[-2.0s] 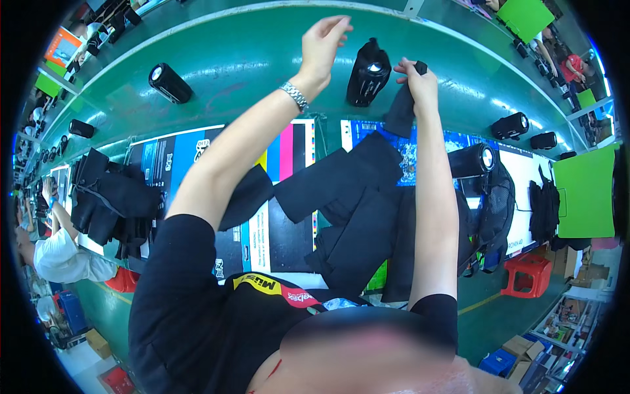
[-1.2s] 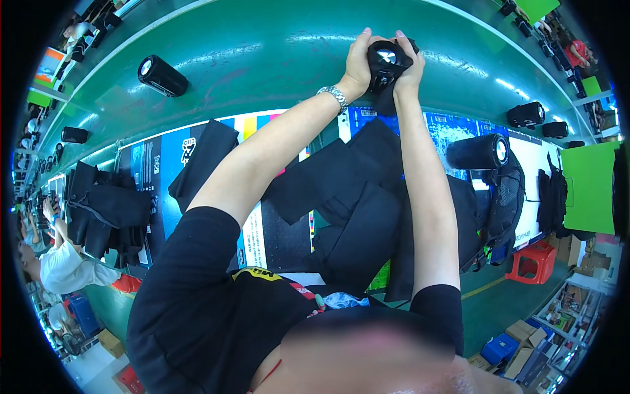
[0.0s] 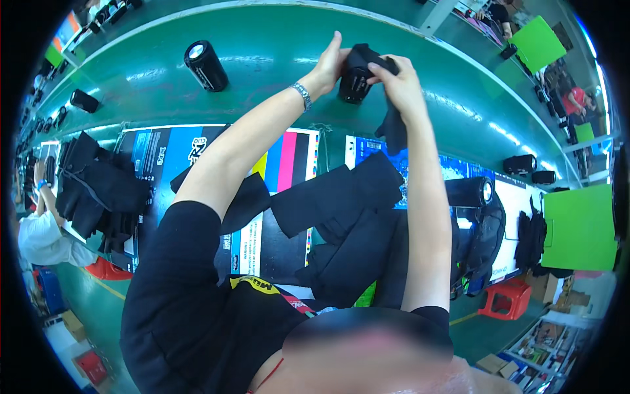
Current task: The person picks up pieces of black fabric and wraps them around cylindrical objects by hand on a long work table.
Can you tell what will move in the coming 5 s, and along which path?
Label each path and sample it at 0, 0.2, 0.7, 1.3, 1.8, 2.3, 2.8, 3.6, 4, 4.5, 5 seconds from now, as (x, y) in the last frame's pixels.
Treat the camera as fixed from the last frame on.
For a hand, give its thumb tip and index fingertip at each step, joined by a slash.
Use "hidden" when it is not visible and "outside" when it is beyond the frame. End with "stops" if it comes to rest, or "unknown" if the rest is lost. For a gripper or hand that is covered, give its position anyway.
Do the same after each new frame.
black cylindrical speaker: (355, 81) (358, 78) (375, 84) (371, 83) (387, 85) (392, 81) (457, 112) stops
black fabric sleeve: (362, 61) (365, 66) (383, 73) (377, 71) (389, 78) (391, 88) (435, 120) stops
black fabric sleeve: hidden hidden hidden hidden hidden hidden hidden (270, 185) (242, 164) (275, 150) (248, 213)
black fabric sleeve: (394, 126) (408, 125) (415, 132) (390, 123) (370, 118) (377, 119) (407, 137) (294, 173) (300, 199) (278, 219) (299, 183)
left hand: (338, 30)/(364, 52) (348, 35)/(372, 59) (378, 43)/(390, 67) (357, 38)/(375, 58) (373, 43)/(396, 69) (369, 58)/(380, 74) (373, 92)/(370, 100) (265, 174)/(278, 172) (231, 156)/(235, 152) (245, 173)/(251, 172) (237, 172)/(260, 165)
right hand: (370, 66)/(376, 61) (379, 77)/(379, 75) (382, 75)/(390, 67) (408, 64)/(401, 70) (414, 62)/(398, 70) (409, 71)/(403, 80) (438, 82)/(417, 93) (282, 162)/(282, 141) (333, 141)/(317, 152) (263, 165)/(268, 156) (262, 188)/(262, 176)

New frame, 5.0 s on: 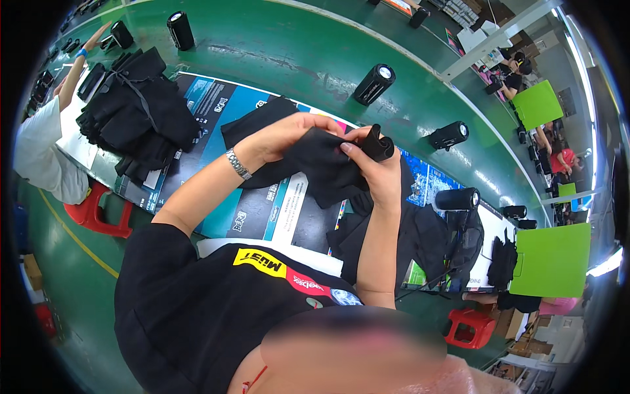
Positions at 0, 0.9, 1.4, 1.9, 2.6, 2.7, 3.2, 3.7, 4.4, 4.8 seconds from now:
black cylindrical speaker: (373, 85) (373, 85) (394, 95) (401, 103) (411, 106) (415, 106) (390, 77) (395, 85) (407, 97) (403, 98)
black fabric sleeve: (323, 163) (415, 88) (403, 84) (407, 97) (411, 109) (415, 109) (407, 85) (405, 74) (419, 91) (410, 89)
black fabric sleeve: (376, 148) (411, 128) (406, 120) (409, 124) (397, 130) (395, 132) (382, 138) (387, 137) (393, 136) (401, 104)
left hand: (331, 128)/(341, 131) (390, 77)/(392, 78) (384, 77)/(384, 80) (406, 86)/(405, 93) (395, 95)/(394, 90) (401, 91)/(398, 86) (356, 61)/(375, 64) (385, 72)/(385, 70) (400, 84)/(396, 79) (391, 62)/(396, 72)
right hand: (346, 145)/(349, 136) (414, 93)/(413, 95) (406, 87)/(407, 89) (409, 104)/(410, 104) (409, 116)/(413, 120) (410, 117)/(414, 120) (398, 96)/(391, 100) (368, 94)/(395, 89) (383, 96)/(395, 95) (411, 77)/(403, 80)

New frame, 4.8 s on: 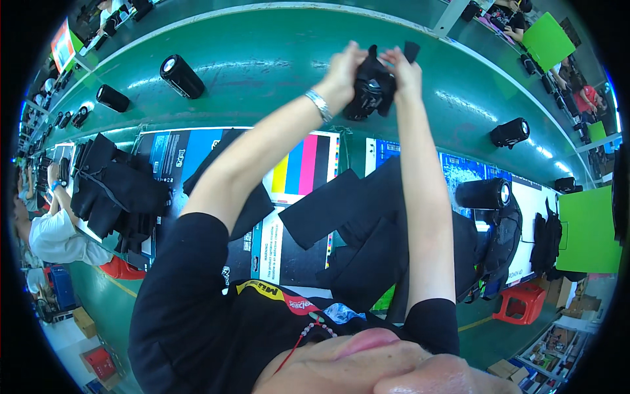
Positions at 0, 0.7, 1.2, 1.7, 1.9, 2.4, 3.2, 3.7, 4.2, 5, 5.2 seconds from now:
black cylindrical speaker: (368, 94) (361, 114) stops
black cylindrical speaker: (182, 77) (182, 77) (182, 77) (182, 77) (182, 77) (182, 77) (182, 77) (224, 79) (277, 67) (264, 69) (278, 70)
black fabric sleeve: (372, 79) (358, 116) stops
black fabric sleeve: (394, 87) (431, 118) (298, 122) (260, 137) (265, 138) (240, 129) (266, 50) (283, 51) (304, 61) (300, 61) (309, 63)
left hand: (360, 38)/(373, 49) (365, 64)/(371, 71) (298, 138)/(287, 108) (250, 138)/(256, 133) (231, 129)/(242, 125) (207, 118)/(225, 109) (245, 47)/(247, 49) (276, 35)/(282, 43) (288, 62)/(293, 63) (276, 20)/(302, 37) (287, 18)/(313, 39)
right hand: (396, 49)/(388, 55) (454, 86)/(444, 92) (335, 81)/(286, 93) (299, 103)/(263, 106) (285, 114)/(268, 113) (252, 94)/(236, 99) (275, 35)/(273, 38) (297, 49)/(293, 53) (304, 61)/(309, 65) (292, 67)/(307, 49) (299, 67)/(319, 51)

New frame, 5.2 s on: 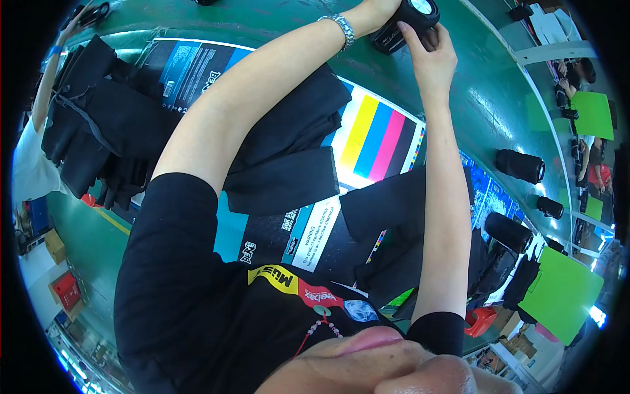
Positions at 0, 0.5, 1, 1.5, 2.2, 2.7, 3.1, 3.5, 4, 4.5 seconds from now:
black cylindrical speaker: (405, 26) (426, 45) (426, 17) (447, 51) (438, 54) (472, 82) (548, 178) stops
black fabric sleeve: (407, 25) (420, 43) (422, 14) (448, 35) (458, 28) (470, 85) (545, 178) stops
black fabric sleeve: hidden hidden hidden hidden hidden hidden (290, 116) (284, 118) (242, 83) (297, 110)
black fabric sleeve: hidden hidden hidden hidden hidden hidden hidden hidden (288, 140) (337, 198)
left hand: outside/(425, 4) outside/(420, 20) outside (456, 8)/(457, 4) outside (468, 30)/(469, 53) (433, 21)/(426, 25) (305, 109)/(286, 93) (241, 55)/(257, 54) (300, 102)/(305, 74)
right hand: (402, 26)/(425, 19) (395, 56)/(419, 44) (441, 35)/(435, 24) (430, 53)/(468, 39) (489, 63)/(467, 45) (475, 51)/(457, 45) (498, 89)/(483, 82) (375, 115)/(390, 103) (348, 116)/(357, 115) (345, 143)/(348, 140)

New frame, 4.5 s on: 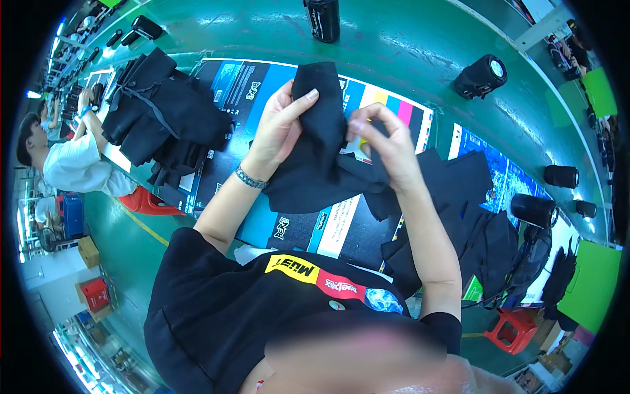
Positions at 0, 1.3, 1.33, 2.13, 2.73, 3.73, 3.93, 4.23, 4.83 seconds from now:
black cylindrical speaker: (323, 18) (323, 18) (323, 18) (377, 28) (385, 29) (415, 46) (430, 47) (433, 32) (429, 50)
black fabric sleeve: (320, 108) (352, 5) (354, 3) (386, 23) (388, 28) (408, 55) (421, 56) (421, 30) (429, 44)
black fabric sleeve: (356, 172) (358, 44) (357, 42) (400, 62) (399, 68) (418, 93) (425, 94) (392, 79) (413, 107)
left hand: (317, 93)/(321, 76) outside outside outside/(372, 21) (374, 29)/(373, 32) (403, 16)/(399, 19) (443, 35)/(434, 20) (389, 14)/(391, 16) (442, 30)/(431, 27)
right hand: (357, 123)/(360, 123) outside/(383, 0) outside (406, 26)/(403, 27) (410, 36)/(410, 38) (424, 60)/(425, 59) (429, 55)/(434, 58) (438, 27)/(415, 34) (420, 48)/(438, 47)

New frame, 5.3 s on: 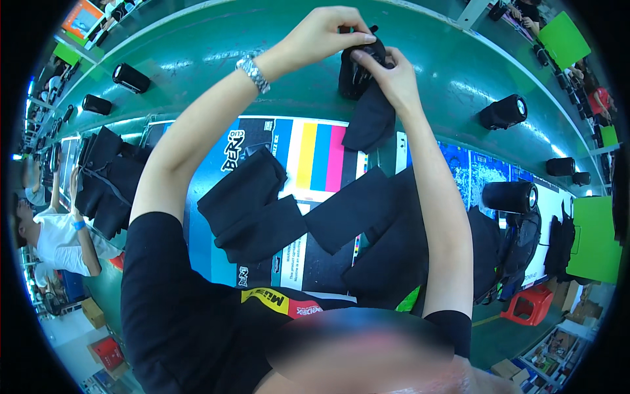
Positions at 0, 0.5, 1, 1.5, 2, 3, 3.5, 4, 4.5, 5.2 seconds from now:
black cylindrical speaker: (358, 71) (379, 75) (394, 75) (389, 101) stops
black cylindrical speaker: (131, 78) (131, 78) (131, 78) (131, 78) (131, 78) (131, 78) (131, 78) (131, 78) (263, 62) (273, 61)
black fabric sleeve: (364, 49) (382, 58) (392, 82) (387, 103) stops
black fabric sleeve: (371, 118) (380, 95) (404, 105) (439, 121) hidden hidden hidden hidden hidden hidden
black fabric sleeve: hidden hidden hidden (254, 191) (257, 153) (241, 162) (168, 47) (193, 38) (256, 50) (266, 61)
left hand: (372, 43)/(367, 40) (365, 17)/(383, 33) (371, 40)/(394, 60) (307, 83)/(322, 91) (243, 167)/(247, 147) (190, 154)/(220, 133) (152, 40)/(156, 42) (170, 39)/(177, 40) (222, 47)/(227, 59) (249, 55)/(254, 63)
right hand: (361, 59)/(378, 54) (405, 31)/(393, 43) (413, 58)/(403, 59) (458, 64)/(444, 64) (277, 141)/(295, 136) (236, 148)/(227, 145) (175, 38)/(181, 34) (199, 27)/(203, 25) (263, 38)/(261, 40) (280, 58)/(281, 57)

